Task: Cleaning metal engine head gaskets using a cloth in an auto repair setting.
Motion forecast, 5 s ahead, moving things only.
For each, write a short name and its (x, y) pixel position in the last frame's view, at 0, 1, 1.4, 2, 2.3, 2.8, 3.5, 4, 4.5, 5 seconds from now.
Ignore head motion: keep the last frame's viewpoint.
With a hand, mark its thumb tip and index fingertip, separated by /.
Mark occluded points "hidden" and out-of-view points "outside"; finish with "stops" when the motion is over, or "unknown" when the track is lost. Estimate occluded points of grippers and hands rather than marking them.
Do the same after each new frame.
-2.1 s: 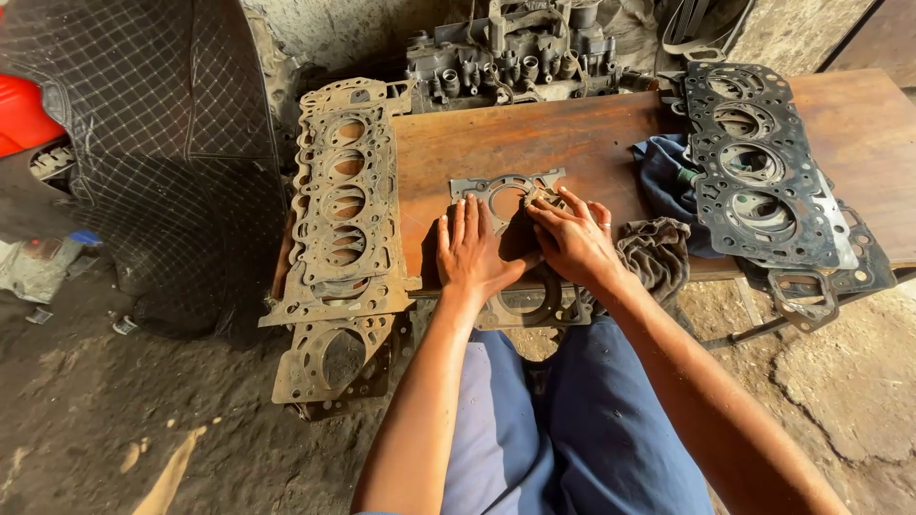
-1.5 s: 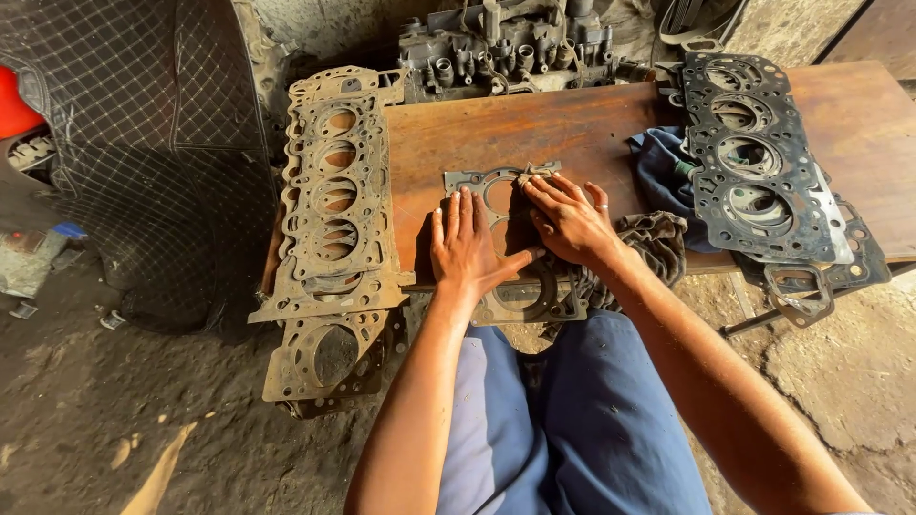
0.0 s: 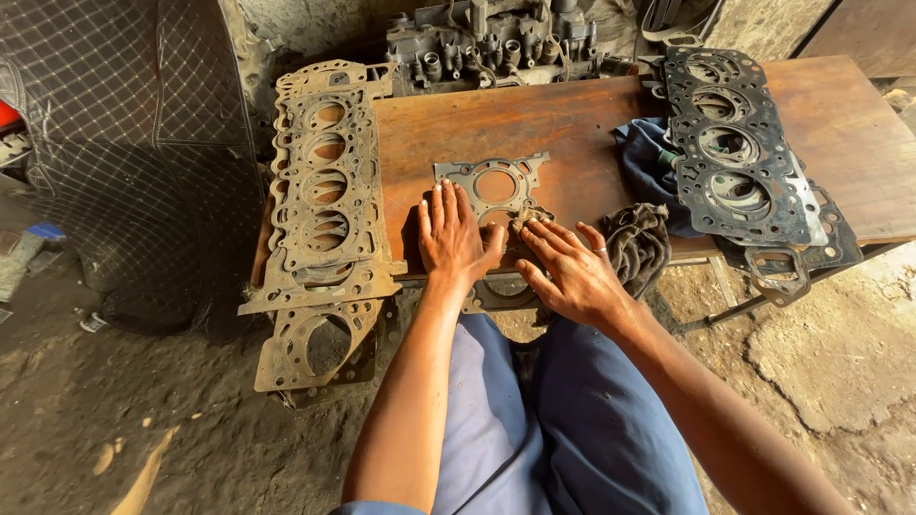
left hand: (498, 230)/(460, 189) (512, 257)/(462, 192) (499, 260)/(462, 190) (496, 266)/(465, 189) (499, 265)/(465, 190) (499, 262)/(464, 190) (486, 259)/(461, 188) (509, 256)/(460, 190) (513, 252)/(461, 190) (516, 250)/(462, 191)
right hand: (520, 265)/(521, 231) (511, 207)/(513, 180) (508, 224)/(508, 194) (493, 232)/(494, 201) (486, 230)/(484, 200) (472, 224)/(469, 196) (490, 229)/(482, 198) (515, 230)/(507, 198) (524, 239)/(522, 209) (541, 258)/(532, 226)

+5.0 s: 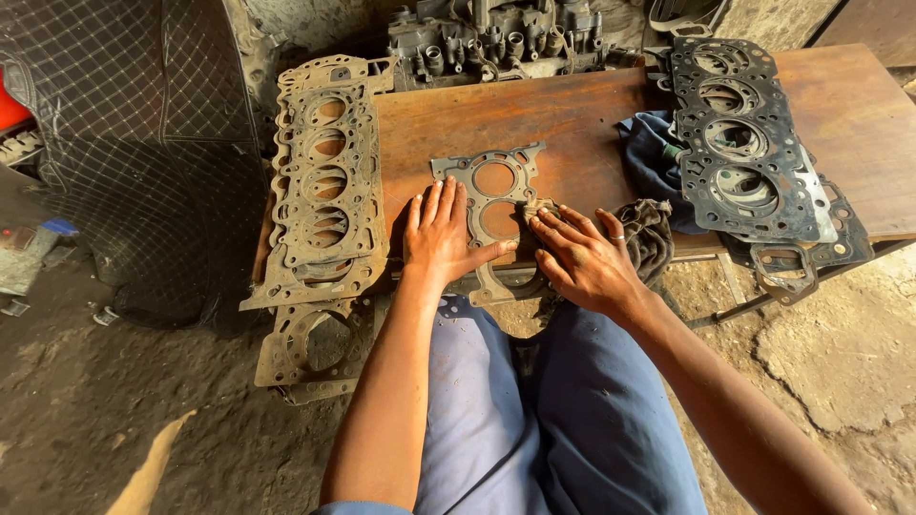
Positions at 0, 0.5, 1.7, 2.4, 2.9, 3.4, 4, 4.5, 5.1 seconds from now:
three-bore metal head gasket: (498, 222) (497, 220) (508, 188) stops
dirty brown striped rag: (641, 240) (637, 239) (618, 254) (626, 244) (635, 243) (635, 250) (562, 265) (552, 275) (555, 279)
left hand: (514, 246)/(461, 186) (513, 246)/(460, 187) (498, 220)/(486, 197) (541, 256)/(488, 192) (540, 260)/(487, 191) (538, 254)/(488, 189) (530, 255)/(490, 189) (528, 259)/(488, 190) (536, 258)/(487, 189)
right hand: (540, 255)/(532, 223) (549, 274)/(540, 241) (561, 178)/(555, 166) (538, 214)/(528, 181) (544, 228)/(530, 194) (545, 245)/(529, 212) (540, 250)/(533, 222) (524, 208)/(521, 183) (529, 216)/(523, 185)

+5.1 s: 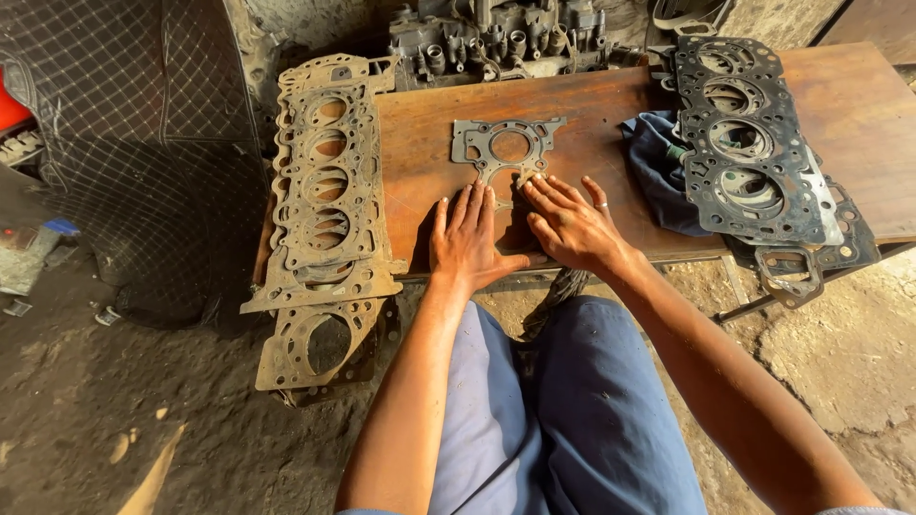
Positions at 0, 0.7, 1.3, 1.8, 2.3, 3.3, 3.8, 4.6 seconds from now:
dirty brown striped rag: (558, 282) (554, 288) (549, 284) (550, 285) (553, 288) (545, 296) (548, 294) (541, 284)
right hand: (532, 218)/(526, 187) (537, 233)/(535, 201) (541, 235)/(545, 205) (548, 252)/(553, 220) (552, 276)/(554, 241) (541, 271)/(565, 233) (533, 262)/(553, 218) (508, 222)/(522, 187)

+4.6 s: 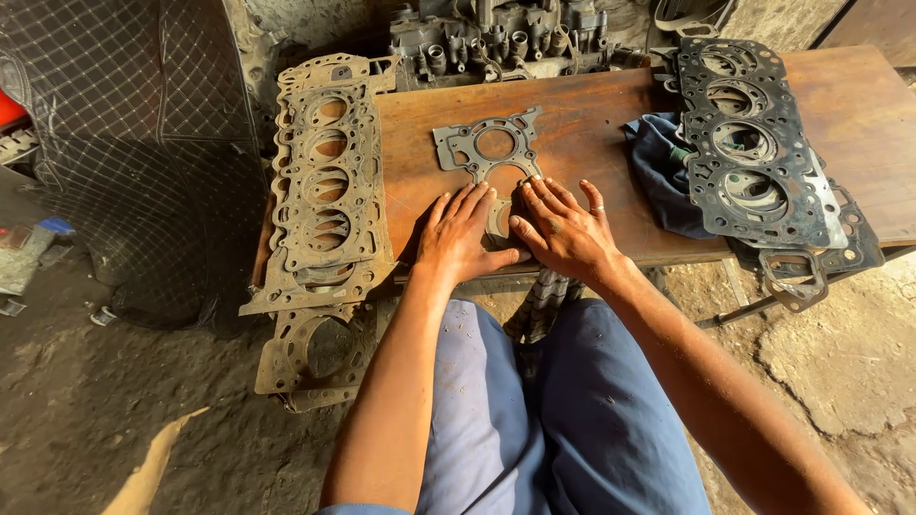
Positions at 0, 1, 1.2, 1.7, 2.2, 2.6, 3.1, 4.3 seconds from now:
dirty brown striped rag: (545, 286) (537, 298) (534, 298) (531, 303) (524, 300) (532, 296) (535, 289) (516, 290)
left hand: (527, 256)/(492, 193) (532, 255)/(491, 192) (530, 255)/(493, 192) (529, 253)/(493, 192) (510, 245)/(491, 191) (508, 247)/(491, 193) (494, 258)/(493, 190) (488, 254)/(498, 188)
right hand: (511, 224)/(526, 188) (533, 286)/(548, 243) (526, 290)/(541, 247) (521, 280)/(530, 245) (507, 287)/(521, 243) (538, 285)/(545, 242) (521, 299)/(542, 244) (465, 302)/(487, 224)

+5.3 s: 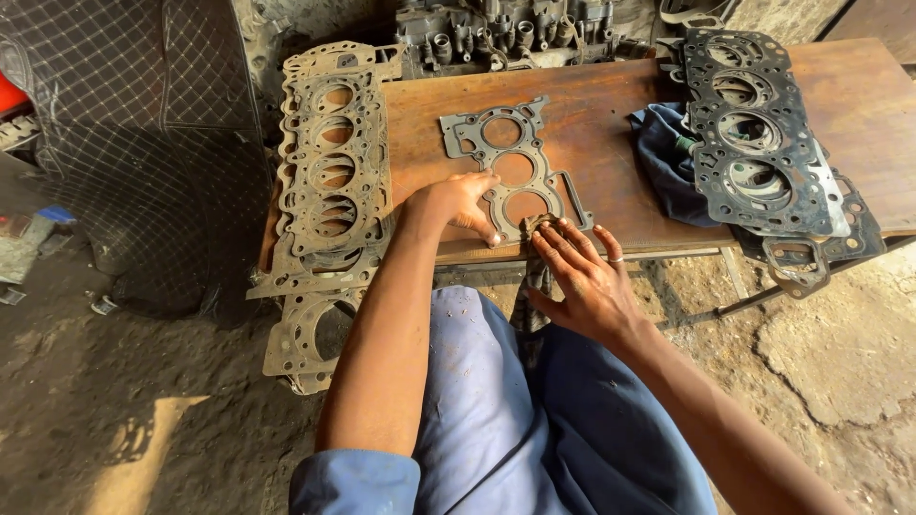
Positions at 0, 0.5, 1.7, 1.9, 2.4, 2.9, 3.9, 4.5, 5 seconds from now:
three-bore metal head gasket: (512, 169) (514, 171) (514, 168) (513, 169) (512, 170) (513, 171) (513, 171) (503, 177) (502, 191)
dirty brown striped rag: (534, 286) (531, 283) (502, 276) (501, 277) (503, 280) (498, 273) (539, 283) (558, 270) (569, 265)
left hand: (499, 248)/(500, 178) (493, 210)/(496, 188) (493, 206)/(500, 180) (495, 208)/(498, 179) (493, 207)/(496, 181) (492, 208)/(497, 181) (494, 209)/(497, 180) (533, 245)/(506, 201) (539, 262)/(520, 220)
right hand: (528, 292)/(535, 238) (514, 299)/(525, 242) (493, 293)/(483, 232) (498, 297)/(487, 240) (496, 297)/(493, 244) (490, 288)/(486, 234) (541, 280)/(550, 237) (547, 245)/(585, 194) (560, 201)/(585, 169)

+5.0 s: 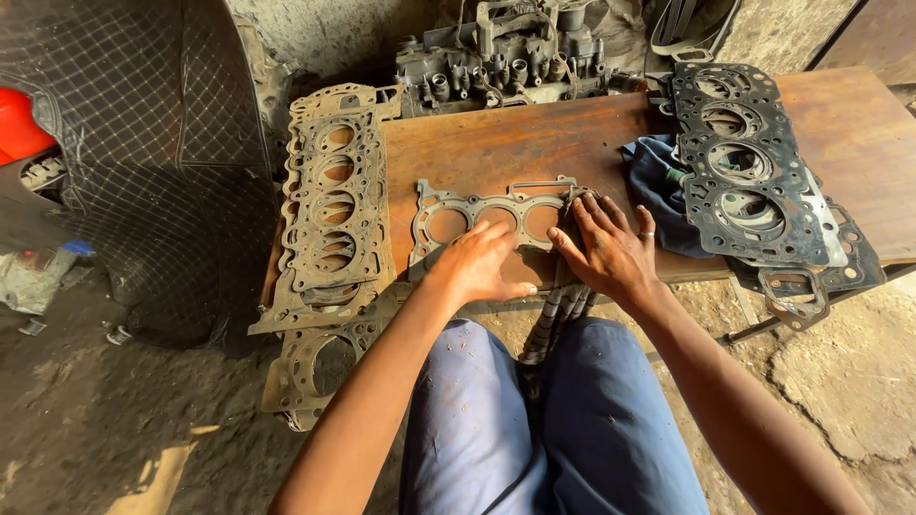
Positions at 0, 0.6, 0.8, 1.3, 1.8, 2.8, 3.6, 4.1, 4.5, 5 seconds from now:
dirty brown striped rag: (563, 296) (563, 293) (561, 294) (554, 293) (546, 293) (547, 299) (561, 295) (549, 304) (540, 308) (524, 294)
left hand: (531, 294)/(512, 252) (498, 244)/(476, 203) (499, 252)/(477, 202) (503, 251)/(477, 202) (499, 252)/(477, 201) (503, 255)/(477, 204) (517, 302)/(472, 226) (518, 301)/(474, 223) (516, 301)/(474, 224) (500, 300)/(473, 224)
right hand: (551, 234)/(575, 201) (557, 239)/(572, 200) (559, 244)/(572, 205) (553, 278)/(570, 226) (531, 296)/(549, 245) (540, 291)/(567, 244) (539, 239)/(567, 195) (523, 265)/(552, 211) (511, 277)/(539, 221) (499, 289)/(519, 239)

